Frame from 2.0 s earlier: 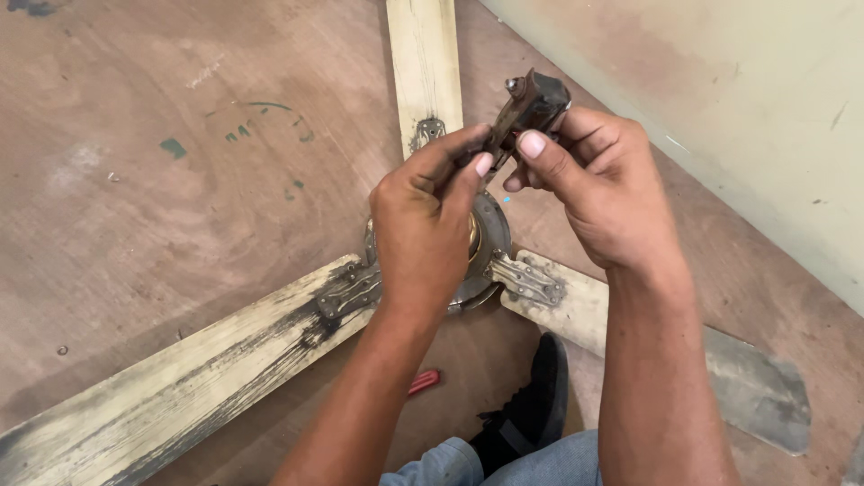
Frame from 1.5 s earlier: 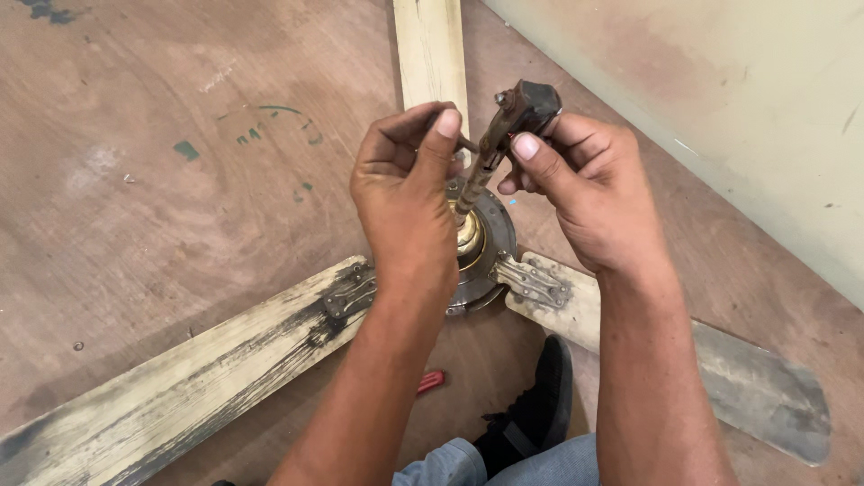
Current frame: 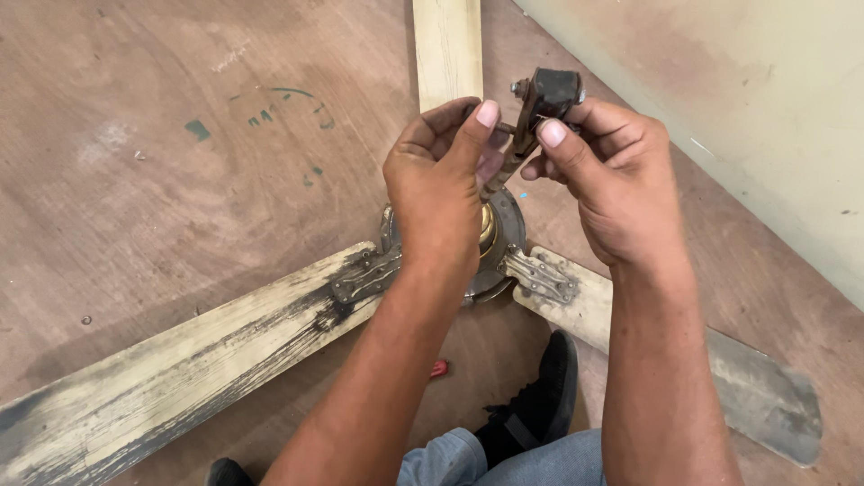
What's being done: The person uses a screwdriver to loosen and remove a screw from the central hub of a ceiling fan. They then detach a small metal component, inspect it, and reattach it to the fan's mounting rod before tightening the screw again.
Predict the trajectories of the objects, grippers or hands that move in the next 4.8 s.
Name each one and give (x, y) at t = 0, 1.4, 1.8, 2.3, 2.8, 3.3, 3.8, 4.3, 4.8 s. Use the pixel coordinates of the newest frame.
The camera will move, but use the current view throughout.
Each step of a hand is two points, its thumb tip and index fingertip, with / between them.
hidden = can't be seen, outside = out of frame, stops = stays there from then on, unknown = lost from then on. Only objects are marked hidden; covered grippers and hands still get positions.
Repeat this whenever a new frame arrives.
dark metal bolt: (505, 127) (508, 132) (499, 138) (502, 129) (511, 121) (511, 120) (523, 126) (512, 129) (526, 133)
left hand: (487, 109)/(477, 106) (491, 116)/(479, 111) (484, 117)/(473, 108) (486, 104)/(476, 100) (494, 97)/(485, 94) (494, 107)/(491, 85) (507, 119)/(508, 96) (522, 141)/(508, 103) (543, 174)/(508, 96)
right hand: (545, 125)/(531, 117) (555, 130)/(535, 126) (546, 145)/(527, 118) (547, 139)/(532, 118) (558, 119)/(544, 117) (556, 120)/(539, 110) (555, 125)/(537, 123) (549, 135)/(538, 129) (537, 151)/(529, 127)

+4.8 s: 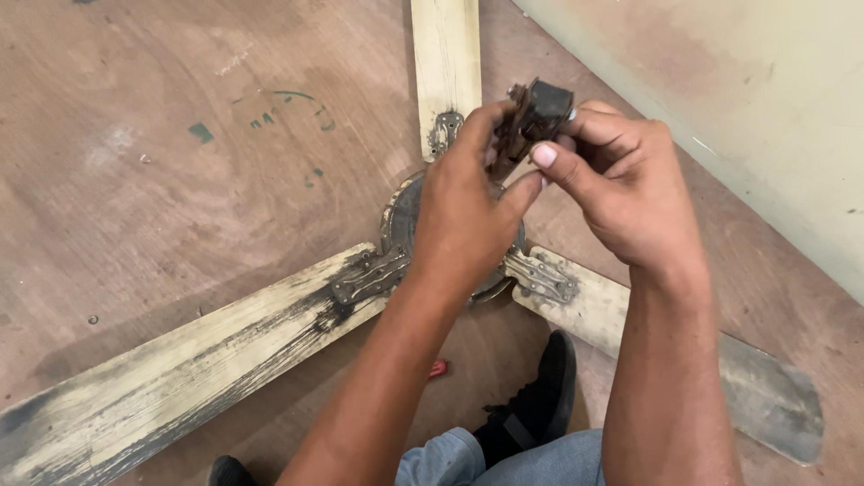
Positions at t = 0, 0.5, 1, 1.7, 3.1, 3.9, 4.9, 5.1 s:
rusty metal shackle with black roller: (540, 112) (562, 122) (559, 112) (586, 118) (561, 114) (566, 112) (569, 113) (572, 118)
dark metal bolt: (525, 138) (540, 142) (555, 146) (588, 149) (554, 146) hidden hidden (566, 145)
small silver nut: hidden hidden hidden (593, 152) (563, 146) (567, 142) (568, 139) (573, 145)
left hand: (543, 178)/(507, 101) (528, 153)/(569, 44) (541, 162)/(568, 62) (573, 158)/(591, 71) (541, 159)/(557, 70) (534, 154)/(562, 70) (535, 156)/(568, 70) (539, 158)/(574, 69)
right hand: (536, 155)/(527, 131) (532, 156)/(526, 142) (618, 148)/(593, 132) (576, 163)/(574, 138) (553, 155)/(559, 134) (557, 151)/(559, 131) (568, 136)/(554, 157) (626, 121)/(562, 177)

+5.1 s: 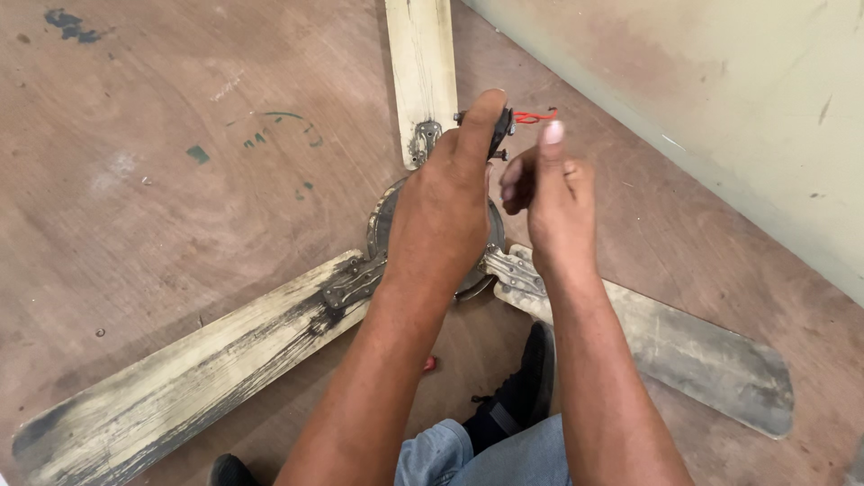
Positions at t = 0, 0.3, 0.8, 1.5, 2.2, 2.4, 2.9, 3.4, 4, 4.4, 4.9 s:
rusty metal shackle with black roller: (499, 130) (489, 127) (488, 127) (488, 124) (491, 127) (486, 126) stops
right hand: (554, 129)/(510, 182) (580, 130)/(512, 145) (565, 132)/(499, 156) (579, 134)/(509, 140) (522, 136)/(496, 159) (560, 134)/(504, 141) (496, 151)/(493, 142) (494, 154)/(486, 142) (502, 148)/(497, 133) (498, 151)/(492, 140) (510, 153)/(497, 137)

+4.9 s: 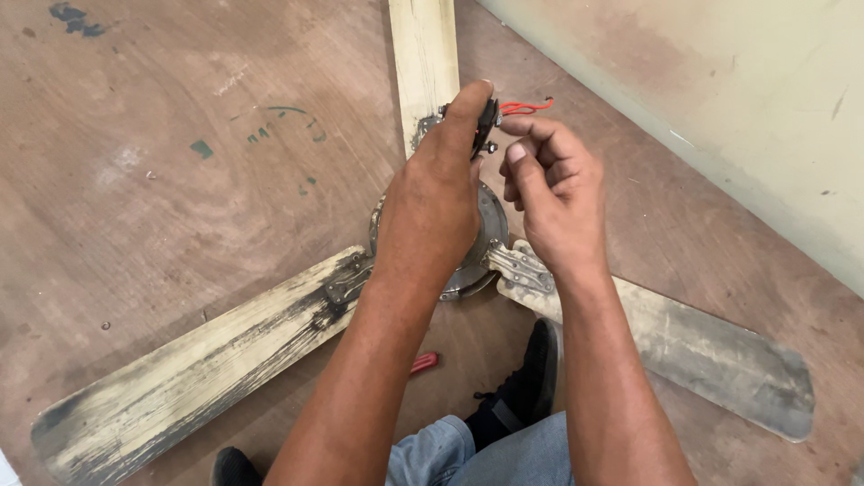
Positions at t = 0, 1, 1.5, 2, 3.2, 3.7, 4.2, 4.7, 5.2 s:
right hand: (514, 151)/(501, 135) (496, 155)/(492, 136) (496, 154)/(492, 140) (493, 154)/(490, 142) (494, 159)/(491, 145) (494, 162)/(492, 148) (497, 159)/(493, 145) (499, 166)/(498, 139) (490, 174)/(490, 148)

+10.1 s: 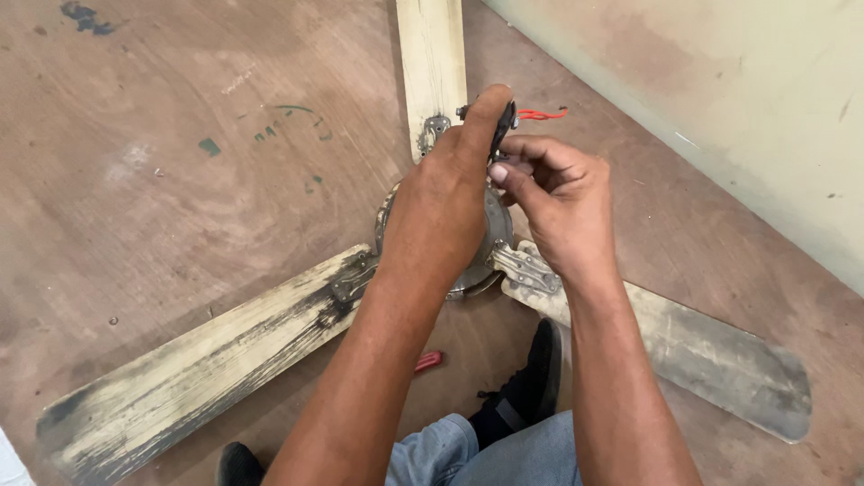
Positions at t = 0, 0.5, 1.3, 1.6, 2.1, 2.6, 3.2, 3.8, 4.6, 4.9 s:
three-blade ceiling fan: (444, 235) (444, 235) (444, 235) (444, 235) (443, 267) (448, 251) (443, 240) (421, 244) (413, 246) (408, 242)
rusty metal shackle with black roller: (504, 123) (506, 124) (499, 114) (491, 144) (437, 184) stops
dark metal bolt: hidden hidden hidden (492, 171) (441, 213) stops
small silver nut: (497, 157) (497, 155) (494, 146) (469, 196) stops
left hand: (479, 166)/(497, 86) (474, 161)/(496, 84) (470, 158)/(491, 76) (471, 195)/(475, 62) (332, 365)/(315, 297) (301, 406)/(258, 313) (307, 401)/(287, 300) (280, 418)/(262, 311) (287, 416)/(261, 312) (295, 428)/(257, 315)
right hand: (496, 164)/(497, 145) (501, 159)/(503, 147) (496, 156)/(495, 137) (503, 188)/(515, 143) (464, 359)/(461, 328) (493, 355)/(499, 317) (532, 305)/(553, 239) (524, 310)/(525, 241) (516, 316)/(526, 235) (517, 310)/(533, 237)

